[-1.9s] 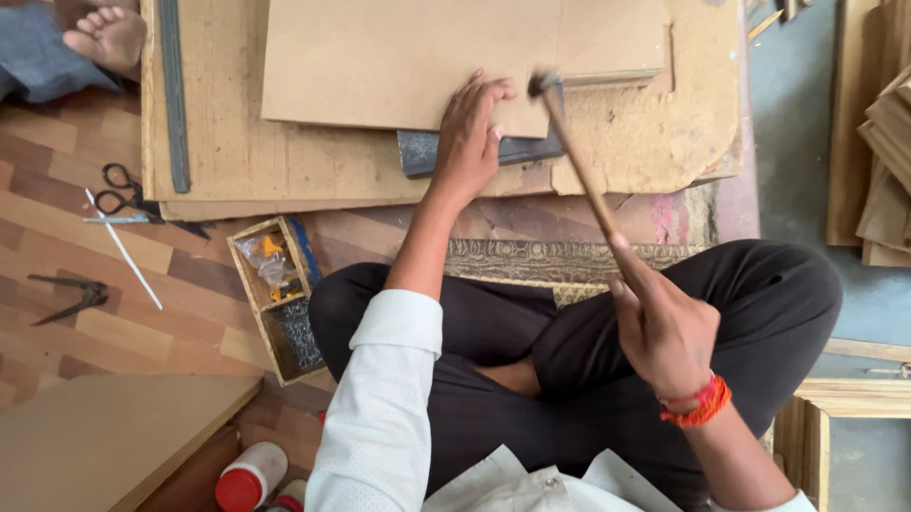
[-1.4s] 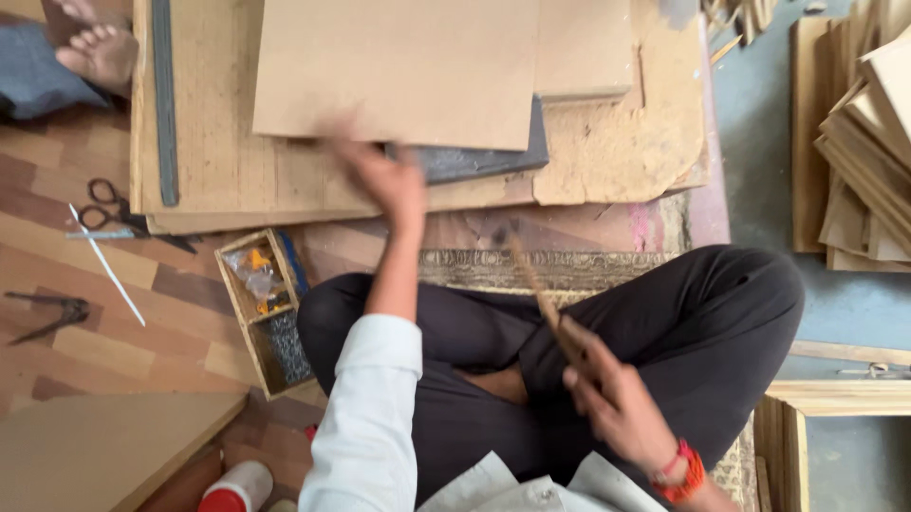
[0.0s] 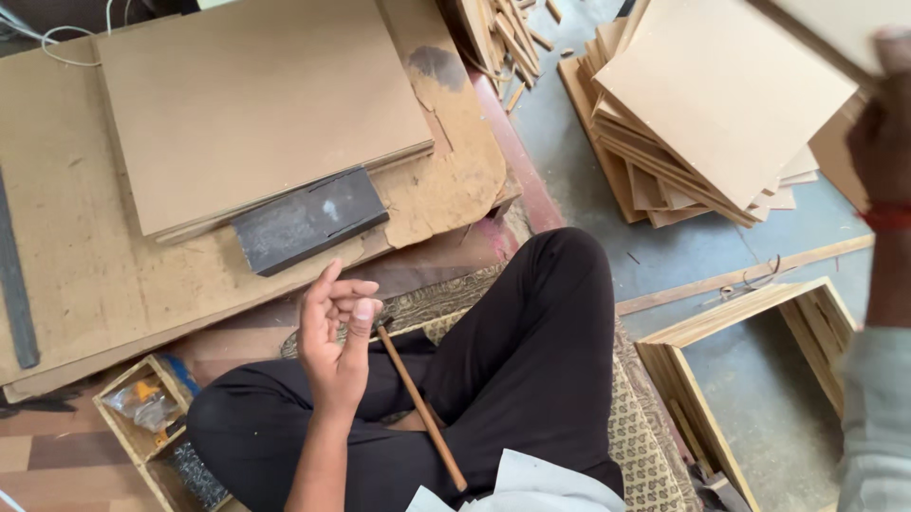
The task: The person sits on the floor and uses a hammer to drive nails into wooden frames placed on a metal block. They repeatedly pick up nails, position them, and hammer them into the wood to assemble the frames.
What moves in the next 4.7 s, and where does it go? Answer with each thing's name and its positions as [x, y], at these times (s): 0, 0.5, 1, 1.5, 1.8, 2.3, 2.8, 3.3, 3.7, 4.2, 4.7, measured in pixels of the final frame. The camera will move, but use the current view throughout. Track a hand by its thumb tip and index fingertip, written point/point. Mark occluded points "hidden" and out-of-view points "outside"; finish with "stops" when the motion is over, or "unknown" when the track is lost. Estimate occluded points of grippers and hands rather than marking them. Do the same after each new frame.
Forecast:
thin rectangular wooden frame: [776, 405] [776, 405] [792, 371] [543, 277] [141, 126] [127, 179] [148, 236] [255, 277] [212, 304] [144, 161] [138, 173]
left hand: [369, 305]/[341, 264] [335, 331]/[316, 305] [317, 331]/[302, 315] [220, 309]/[193, 269] outside outside outside outside outside outside [206, 243]/[198, 246]
right hand: [814, 93]/[842, 74] [670, 290]/[711, 278] [742, 284]/[804, 265] unknown

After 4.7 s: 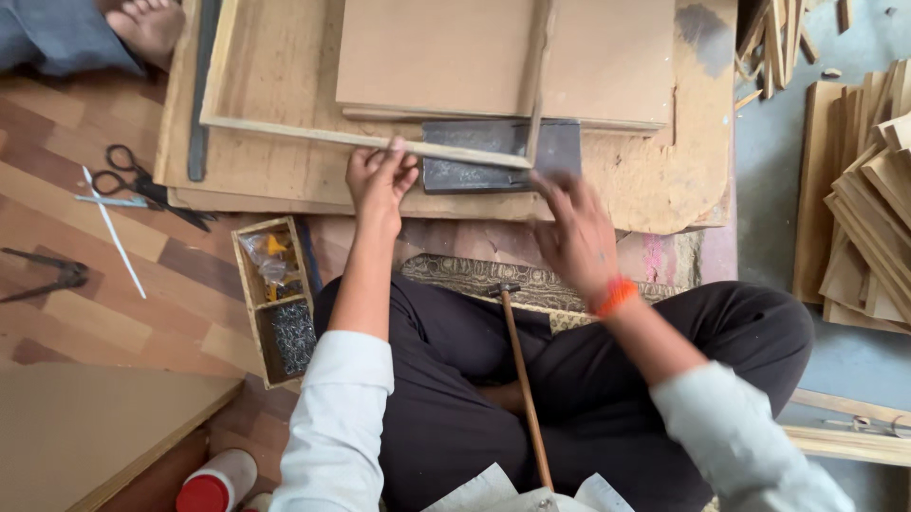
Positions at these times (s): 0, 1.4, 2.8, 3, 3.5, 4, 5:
small wooden-handled hammer: [525, 387] [474, 310] [549, 367] [548, 385] [529, 388] stops
thin rectangular wooden frame: [377, 50] [348, 98] [357, 75] [450, 69] [408, 106] stops
tan MDF backing sheet: [93, 427] [93, 427] [93, 427] [93, 427] [93, 427] outside hidden
left hand: [395, 146]/[382, 144] [391, 136]/[369, 134] [422, 144]/[396, 143] [493, 160]/[476, 164] [478, 203]/[476, 193] outside unknown
right hand: [536, 226]/[532, 191] [468, 312]/[459, 302] [568, 419]/[562, 375] [569, 441]/[558, 391] [629, 289]/[625, 256] [574, 257]/[572, 223] [582, 288]/[567, 250]

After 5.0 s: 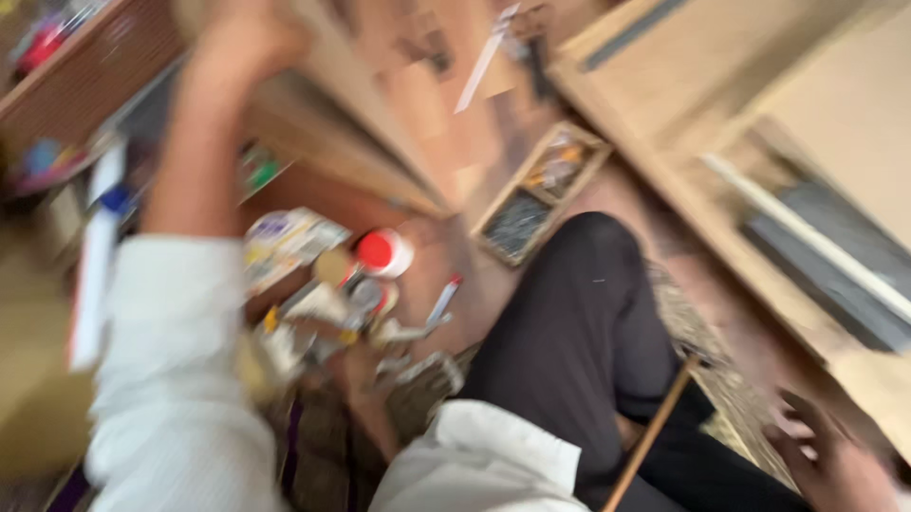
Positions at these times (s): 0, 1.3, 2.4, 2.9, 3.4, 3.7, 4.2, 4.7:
thin rectangular wooden frame: [840, 142] [840, 142] [840, 142] [840, 142] [840, 142] [842, 270] [857, 279] hidden
tan MDF backing sheet: hidden [499, 45] [696, 10] outside outside [895, 214] [896, 218] [868, 191]
right hand: [764, 430]/[785, 391] [762, 431]/[779, 399] [815, 425]/[848, 388] [862, 414]/outside outside outside outside outside

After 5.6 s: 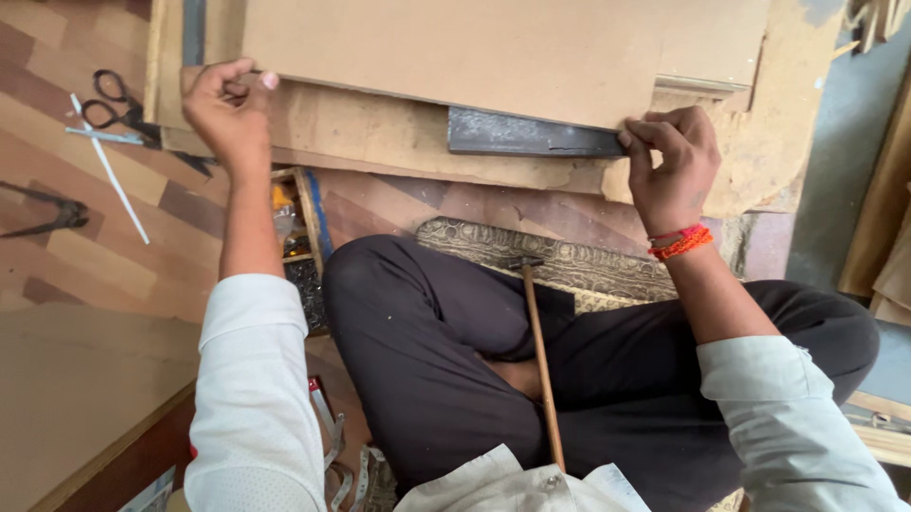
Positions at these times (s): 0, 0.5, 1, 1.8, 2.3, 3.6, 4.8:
small wooden-handled hammer: [542, 363] [542, 363] [542, 363] [542, 363] [534, 360] [692, 223] [671, 229]
tan MDF backing sheet: [455, 46] [490, 50] [485, 59] [455, 50] [452, 52] [452, 56] [543, 50]
left hand: [275, 77]/[254, 61] [272, 105]/[237, 75] [309, 295]/[309, 285] [558, 126]/[567, 113] [608, 124]/[604, 117] [580, 119]/[607, 92] [347, 91]/[329, 56]
right hand: [628, 130]/[632, 129] [639, 140]/[639, 130] [635, 137]/[635, 132] [630, 140]/[636, 137] [529, 405]/[536, 326] [676, 297]/[705, 269] [659, 292]/[689, 248]

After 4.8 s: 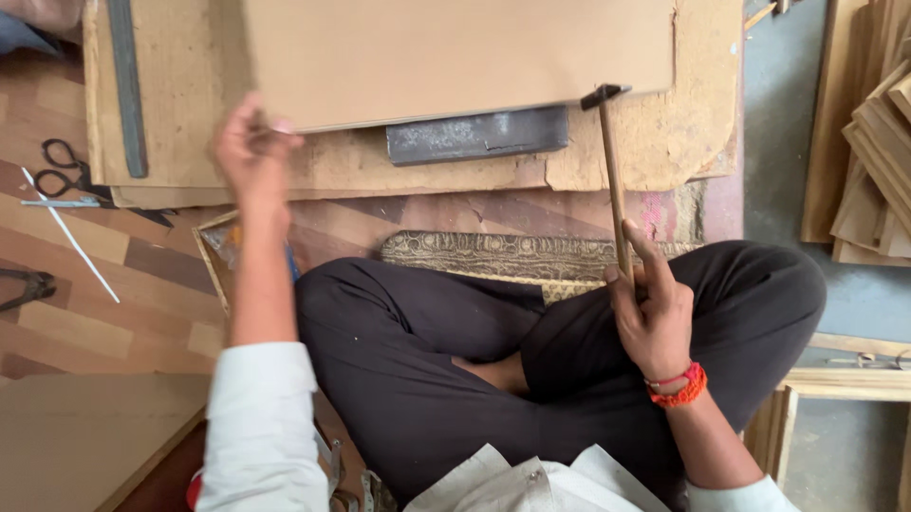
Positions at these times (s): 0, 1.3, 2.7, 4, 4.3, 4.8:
small wooden-handled hammer: [618, 206] [565, 232] [499, 195] [495, 189] [504, 180] [519, 197]
tan MDF backing sheet: [463, 54] [568, 61] [555, 60] [553, 55] stops
left hand: [284, 122]/[261, 91] [337, 194]/[324, 185] [420, 132]/[405, 126] [387, 146]/[392, 127] stops
right hand: [611, 269]/[630, 222] [578, 295]/[589, 249] [524, 271]/[521, 233] [542, 258]/[533, 217] [536, 253]/[524, 213] [538, 267]/[529, 232]

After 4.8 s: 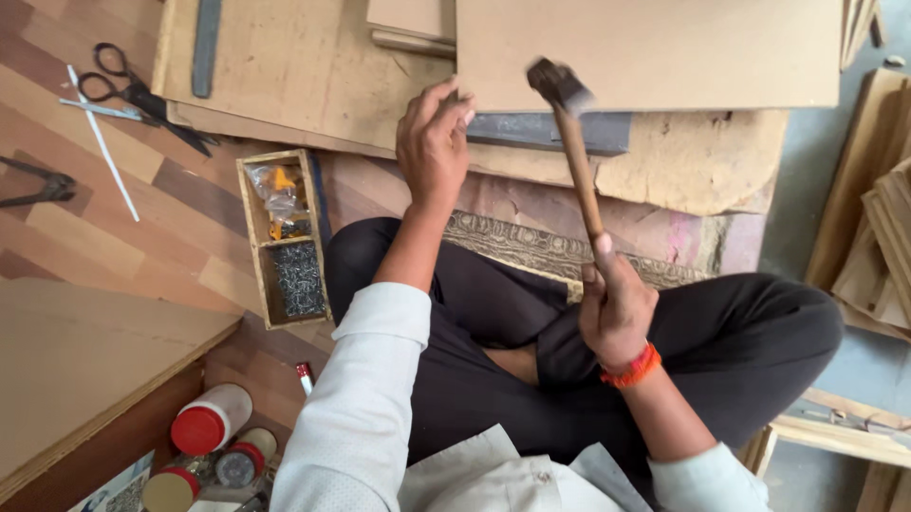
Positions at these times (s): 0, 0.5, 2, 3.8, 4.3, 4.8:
small wooden-handled hammer: [584, 185] [628, 229] [617, 207] hidden hidden [693, 178]
tan MDF backing sheet: [648, 51] outside [657, 76] outside stops
left hand: [461, 118]/[469, 101] [397, 135]/[396, 112] [545, 107]/[538, 105] [365, 152]/[349, 128] [310, 270]/[309, 259] [340, 169]/[337, 167]
right hand: [589, 254]/[594, 217] [627, 297]/[645, 252] [620, 274]/[636, 234] unknown

